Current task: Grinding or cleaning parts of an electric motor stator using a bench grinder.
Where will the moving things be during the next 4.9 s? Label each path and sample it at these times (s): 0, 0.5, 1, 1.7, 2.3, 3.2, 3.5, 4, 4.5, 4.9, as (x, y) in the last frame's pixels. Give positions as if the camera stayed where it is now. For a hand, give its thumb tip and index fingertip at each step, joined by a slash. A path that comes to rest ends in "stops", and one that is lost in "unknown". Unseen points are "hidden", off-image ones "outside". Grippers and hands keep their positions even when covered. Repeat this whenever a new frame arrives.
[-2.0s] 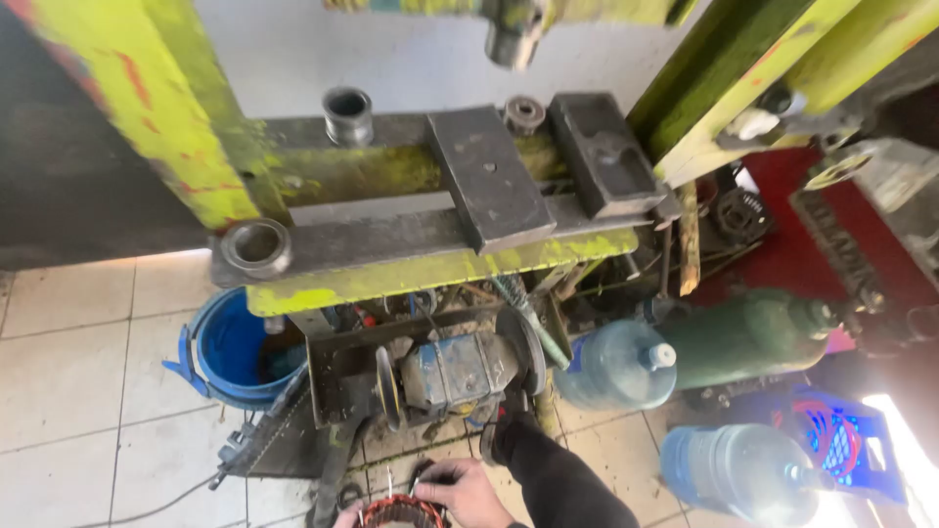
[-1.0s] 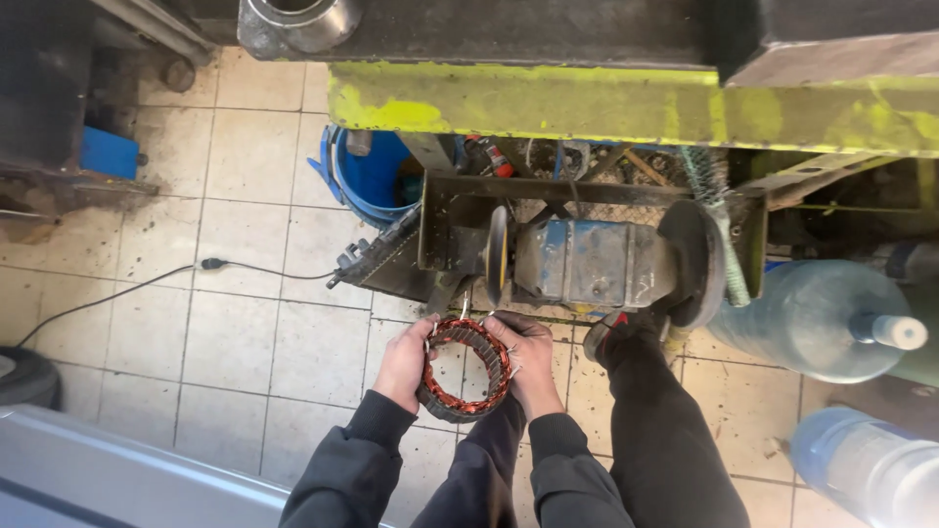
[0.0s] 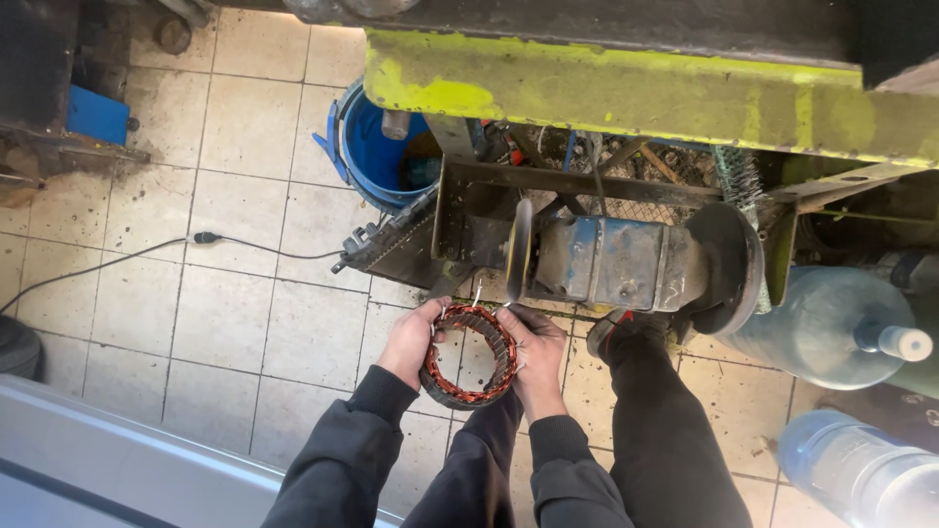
stator ring with copper windings: (468, 358) (465, 354) (464, 371) (476, 399) (517, 382) (562, 385) (563, 376) (569, 366) stops
left hand: (437, 302)/(452, 305) (435, 299)/(452, 301) (434, 313)/(448, 321) (452, 342)/(458, 362) (470, 354)/(483, 365) (529, 334)/(531, 330) (524, 325)/(524, 324) (538, 317)/(541, 316) stops
right hand: (503, 313)/(506, 307) (502, 311)/(506, 305) (511, 320)/(503, 317) (525, 323)/(504, 330) (561, 328)/(535, 340) (574, 319)/(567, 332) (597, 325)/(580, 327) (599, 311)/(588, 306) (598, 310)/(602, 299) (600, 312)/(601, 303)

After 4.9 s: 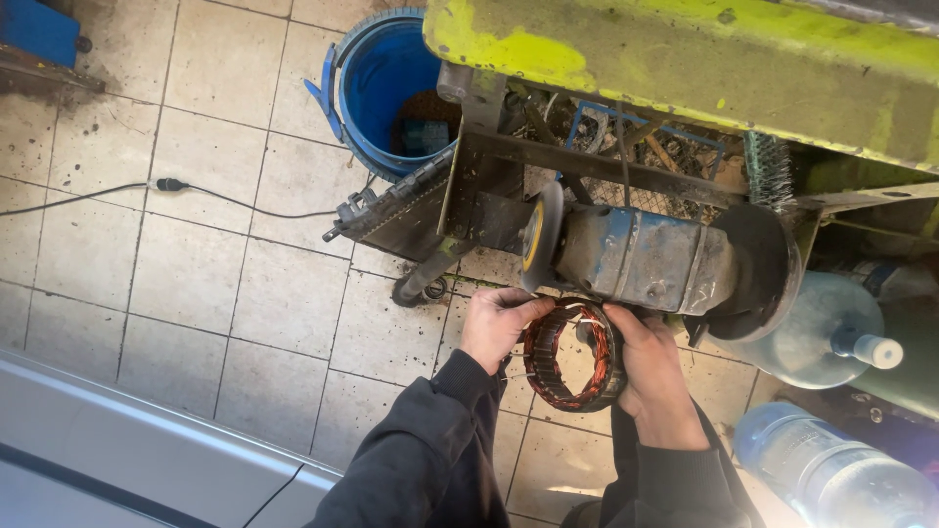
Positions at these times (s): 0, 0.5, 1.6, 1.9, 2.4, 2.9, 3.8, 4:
stator ring with copper windings: (574, 355) (574, 356) (572, 359) (555, 366) (537, 368) (532, 370) (517, 366) (505, 366)
left hand: (547, 304)/(550, 303) (548, 306)/(550, 305) (547, 309)/(543, 307) (527, 311)/(522, 308) (507, 307)/(505, 295) (502, 305)/(502, 299) (442, 309)/(477, 310) (452, 329)/(475, 348)
right hand: (612, 306)/(610, 295) (612, 308)/(606, 296) (611, 311)/(597, 307) (594, 315)/(581, 317) (579, 317)/(566, 324) (574, 319)/(561, 327) (572, 346)/(557, 351) (566, 357)/(553, 356)

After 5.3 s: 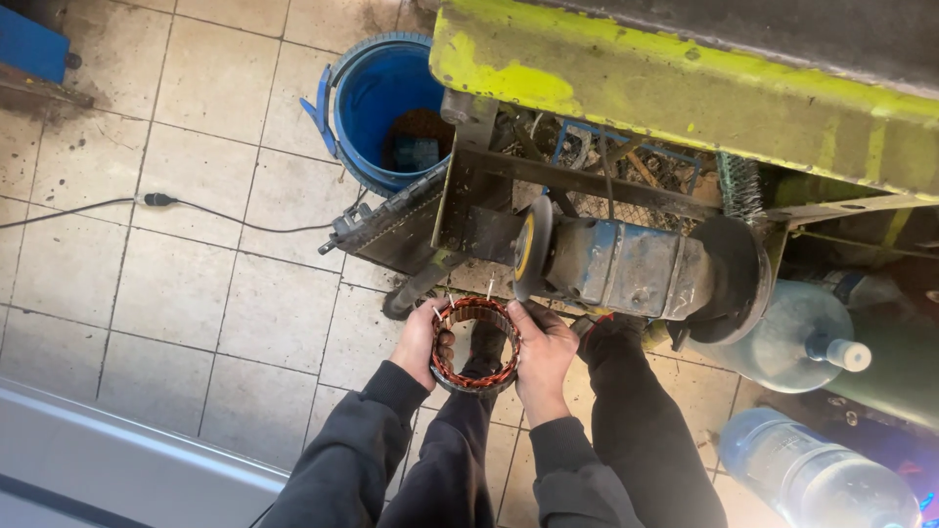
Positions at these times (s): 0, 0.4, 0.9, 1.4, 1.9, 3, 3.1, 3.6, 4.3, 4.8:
stator ring with copper windings: (474, 345) (474, 346) (474, 347) (473, 350) (471, 375) (479, 349) stops
left hand: (440, 299)/(441, 324) (441, 299)/(443, 324) (442, 301)/(444, 325) (438, 305)/(439, 329) (434, 326)/(434, 349) (441, 314)/(447, 307) stops
right hand: (514, 305)/(518, 301) (513, 307)/(518, 301) (511, 308)/(517, 301) (510, 313)/(515, 305) (522, 324)/(507, 334) (511, 306)/(518, 303) stops

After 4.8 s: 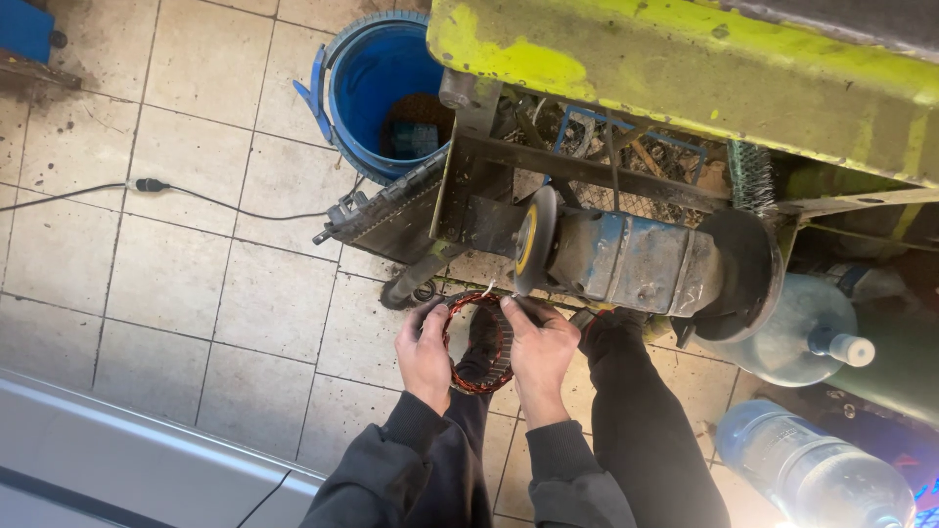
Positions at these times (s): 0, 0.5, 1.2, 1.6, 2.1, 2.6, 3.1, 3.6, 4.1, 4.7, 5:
stator ring with copper windings: (475, 343) (471, 368) (479, 368) (522, 366) (498, 367) (501, 350) (497, 350) (496, 353) (496, 367) (501, 350) (500, 348)
left hand: (438, 308)/(445, 300) (423, 328)/(436, 325) (431, 334)/(444, 327) (473, 363)/(468, 339) (502, 298)/(510, 298) (513, 295)/(514, 294) (511, 294)/(512, 296) (509, 299)/(508, 297) (507, 309)/(513, 299) (512, 288)/(517, 295) (512, 285)/(516, 291)
right hand: (507, 301)/(514, 298) (530, 319)/(514, 314) (540, 319)/(520, 314) (602, 351)/(529, 326) (584, 329)/(503, 332) (587, 312)/(513, 319) (581, 309)/(516, 325) (577, 312)/(515, 329) (575, 319)/(505, 342) (576, 302)/(504, 317) (571, 299)/(501, 313)

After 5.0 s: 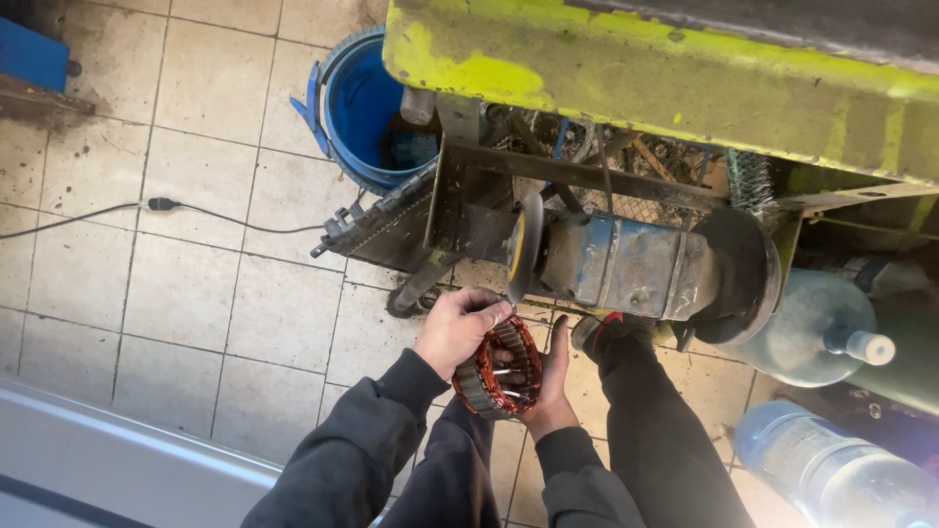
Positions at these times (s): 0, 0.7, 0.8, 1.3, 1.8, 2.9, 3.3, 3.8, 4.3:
stator ring with copper windings: (497, 367) (494, 374) (490, 381) (500, 384) (505, 378) (537, 386) (548, 381) (556, 374) (558, 370)
left hand: (507, 304)/(513, 309) (494, 316)/(499, 316) (488, 323)/(497, 316) (507, 323)/(511, 317) (511, 315)/(510, 312) (504, 350)/(496, 327) (526, 317)/(518, 315) (536, 305)/(528, 310) (536, 307)/(529, 309)
right hand: (569, 316)/(499, 331) (569, 320)/(497, 337) (562, 320)/(492, 342) (564, 324)/(491, 341) (567, 320)/(486, 329) (579, 356)/(576, 345) (579, 352)/(587, 338) (583, 345)/(591, 336) (583, 346)/(592, 336)

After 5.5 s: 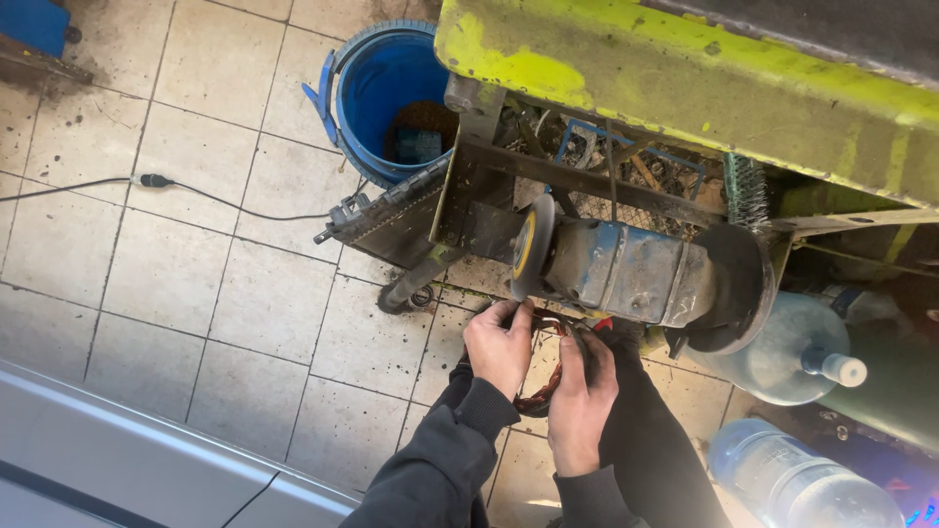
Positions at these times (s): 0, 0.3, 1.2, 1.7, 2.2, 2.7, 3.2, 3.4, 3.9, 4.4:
stator ring with copper windings: (543, 365) (543, 361) (511, 372) (471, 366) (476, 347) (480, 343) (481, 343) (480, 343) (479, 345) (473, 352)
left hand: (527, 301)/(521, 304) (528, 301)/(522, 303) (430, 367)/(451, 359) (435, 306)/(437, 331) (436, 293)/(441, 312) (444, 290)/(445, 309) (444, 291)/(446, 310) (444, 289)/(446, 310) (444, 291)/(444, 314) (449, 301)/(452, 317)
right hand: (572, 342)/(580, 332) (573, 342)/(579, 332) (575, 357)/(558, 354) (533, 330)/(523, 321) (531, 314)/(523, 310) (541, 310)/(530, 304) (539, 310)/(527, 305) (540, 311)/(528, 308) (538, 314)/(528, 312) (519, 318)/(518, 311)

